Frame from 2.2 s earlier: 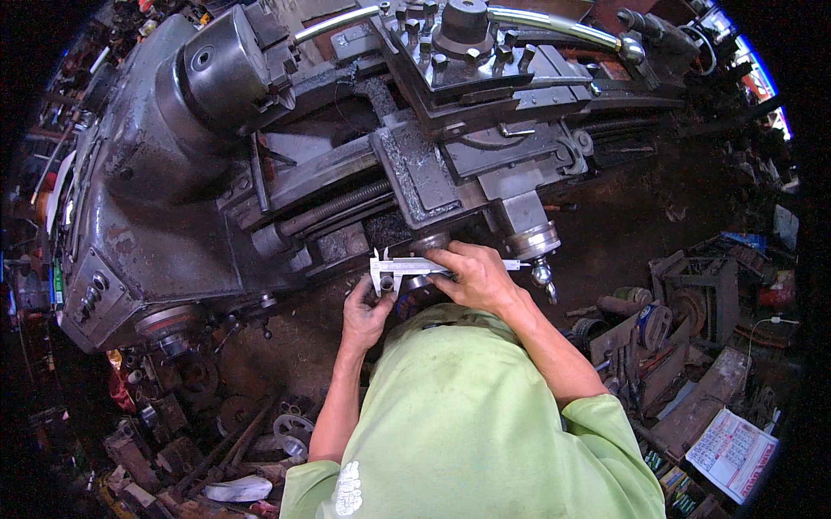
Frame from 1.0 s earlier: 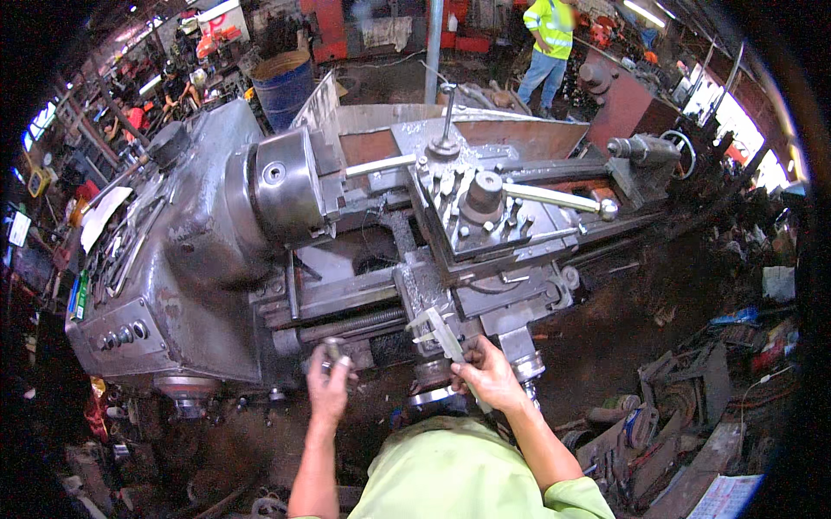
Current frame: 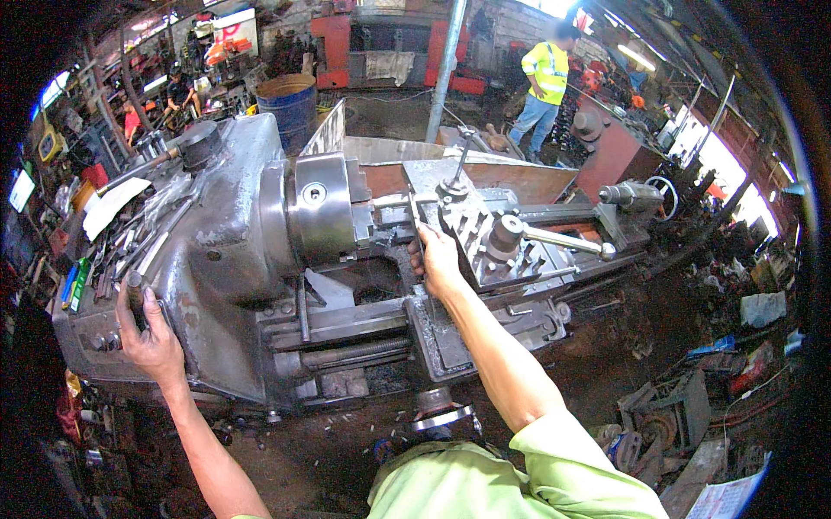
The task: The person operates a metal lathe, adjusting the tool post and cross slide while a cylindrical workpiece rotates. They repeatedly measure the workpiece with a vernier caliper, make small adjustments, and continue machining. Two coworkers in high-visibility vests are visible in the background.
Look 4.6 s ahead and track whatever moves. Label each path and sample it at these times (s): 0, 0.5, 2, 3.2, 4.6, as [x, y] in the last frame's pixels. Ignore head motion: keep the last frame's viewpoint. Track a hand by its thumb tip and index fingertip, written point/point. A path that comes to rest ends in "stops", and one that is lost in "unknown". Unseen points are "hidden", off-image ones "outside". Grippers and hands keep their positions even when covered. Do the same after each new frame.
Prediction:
silver vernier caliper: [418, 227] [413, 226] [410, 224] [444, 353] [444, 353]
right hand: [419, 226]/[410, 225] [414, 228]/[409, 222] [413, 226]/[406, 222] [460, 360]/[447, 350] [461, 362]/[449, 352]

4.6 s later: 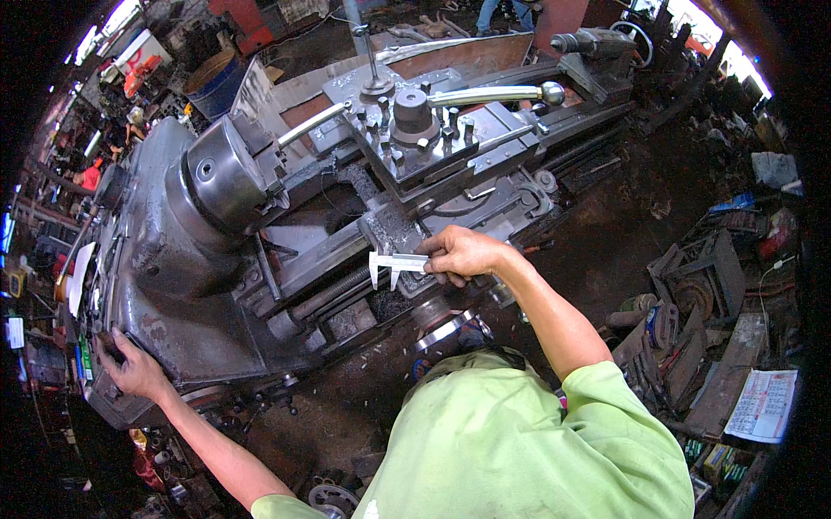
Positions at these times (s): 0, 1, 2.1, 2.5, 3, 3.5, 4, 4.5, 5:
silver vernier caliper: [418, 263] [421, 262] [483, 267] [525, 247] [493, 237] stops
left hand: [112, 330]/[99, 337] [112, 328]/[98, 335] [99, 282]/[89, 274] [93, 285]/[81, 283] [290, 360]/[278, 353] [448, 463]/[436, 473] [425, 388]/[400, 387] [434, 353]/[426, 353] [432, 356]/[424, 351]
right hand: [429, 271]/[417, 263] [432, 269]/[423, 261] [493, 280]/[487, 262] [529, 268]/[534, 244] [490, 256]/[476, 237] [559, 191]/[562, 190] [545, 195]/[548, 195] [543, 302]/[540, 312] [542, 328]/[549, 333]

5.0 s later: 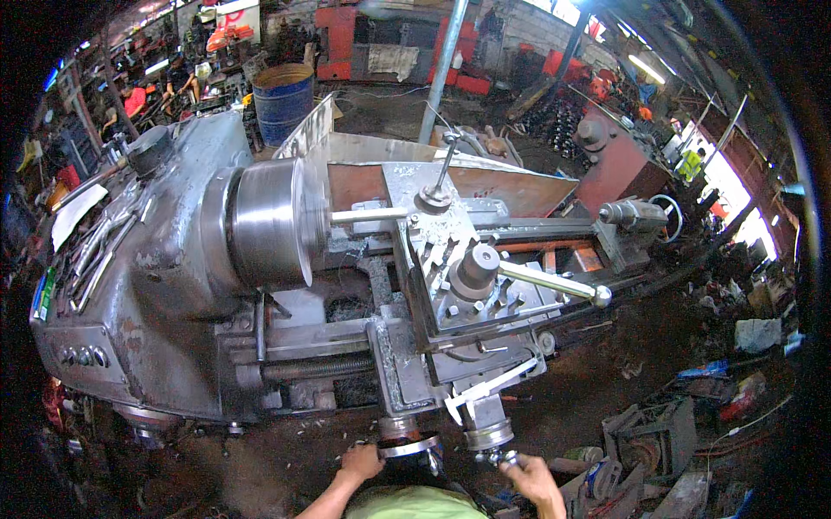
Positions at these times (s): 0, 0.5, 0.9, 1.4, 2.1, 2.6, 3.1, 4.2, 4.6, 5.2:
left hand: [381, 458]/[374, 450] [372, 454]/[375, 445] [371, 452]/[367, 442] [374, 452]/[370, 446] [384, 454]/[382, 443] [398, 455]/[400, 445] [377, 451]/[373, 438] [371, 453]/[371, 444] [370, 452]/[367, 444] [366, 454]/[354, 441]
right hand: [498, 469]/[502, 473] [504, 459]/[512, 454] [473, 480]/[480, 479] [490, 462]/[520, 435] [490, 454]/[517, 433] [490, 453]/[516, 432] [491, 452]/[511, 435] [492, 452]/[511, 433] [491, 452]/[510, 433] [512, 429]/[513, 422]

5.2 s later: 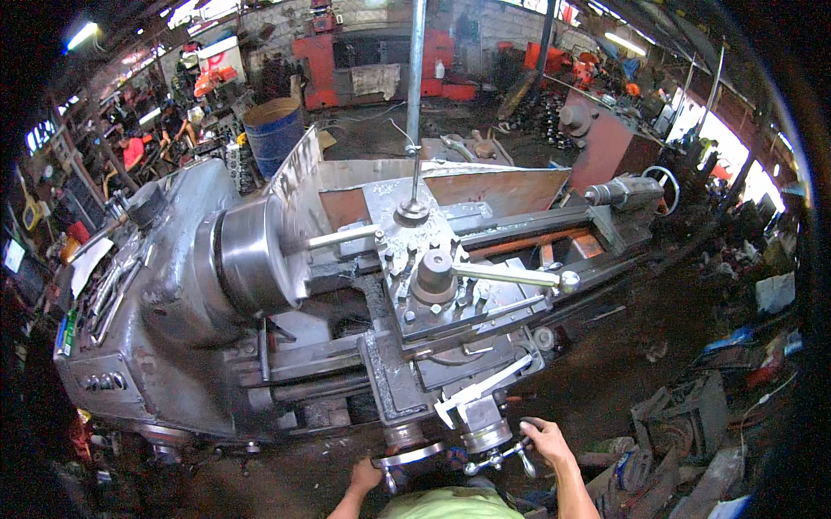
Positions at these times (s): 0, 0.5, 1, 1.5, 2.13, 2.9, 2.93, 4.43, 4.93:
left hand: [382, 466]/[371, 454] outside outside/[342, 518] [138, 375]/[118, 366] [121, 347]/[107, 345] [120, 353]/[100, 354] [120, 353]/[100, 353] [300, 446]/[290, 436] [384, 470]/[368, 449]
right hand: [519, 429]/[521, 423] [473, 444]/[479, 432] [491, 440]/[493, 432] [582, 310]/[582, 306] [501, 289]/[523, 274] [504, 296]/[521, 278] [504, 296]/[521, 278] [587, 330]/[586, 325] [488, 441]/[490, 428]

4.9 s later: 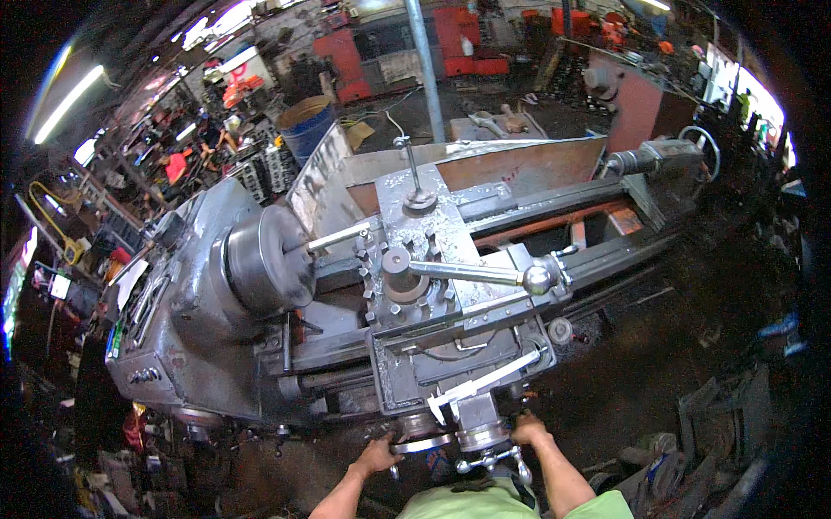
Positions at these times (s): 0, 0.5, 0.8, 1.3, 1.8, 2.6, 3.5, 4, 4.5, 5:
silver vernier caliper: [480, 381] [480, 381] [480, 381] [480, 381] [483, 380] [553, 389] [498, 177] [358, 206] [346, 218] [345, 222]
left hand: [401, 457]/[390, 435] [390, 459]/[382, 437] [431, 444]/[423, 430] [402, 450]/[379, 443] outside [425, 501]/[417, 504] [311, 419]/[311, 412] [347, 221]/[337, 224] [354, 224]/[342, 229] [354, 227]/[343, 231]
right hand: [511, 434]/[517, 420] [493, 434]/[493, 419] [543, 410]/[548, 398] [577, 344]/[584, 344] [509, 381]/[496, 369] [562, 401]/[557, 378] [495, 196]/[488, 168] [370, 210]/[359, 189] [359, 214]/[346, 200] [357, 218]/[343, 203]

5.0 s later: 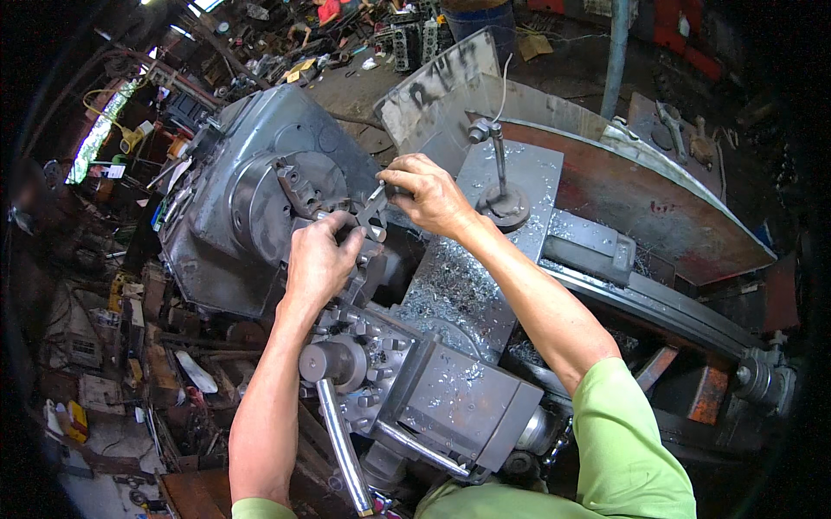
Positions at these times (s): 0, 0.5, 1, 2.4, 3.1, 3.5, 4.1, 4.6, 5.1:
silver vernier caliper: [379, 199] [379, 201] [377, 202] [586, 289] [613, 327] [612, 326] [632, 314] [663, 330] [662, 346]
orange-tipped lathe control lever: [545, 468] [545, 468] [545, 468] [545, 468] [545, 468] [545, 468] [545, 468] [545, 468] [551, 451]
left hand: [361, 231]/[352, 225] [361, 232]/[352, 225] [363, 234]/[355, 227] [310, 301]/[319, 293] [307, 286]/[318, 283] [307, 288]/[317, 284] [302, 289]/[313, 284] [311, 295]/[320, 288] [280, 353]/[281, 340]
right hand: [398, 198]/[383, 175] [397, 201]/[385, 180] [396, 204]/[384, 180] [572, 329]/[590, 290] [602, 364]/[623, 332] [601, 362]/[622, 331] [628, 339]/[640, 330] [659, 353]/[665, 347] [544, 453]/[554, 448]

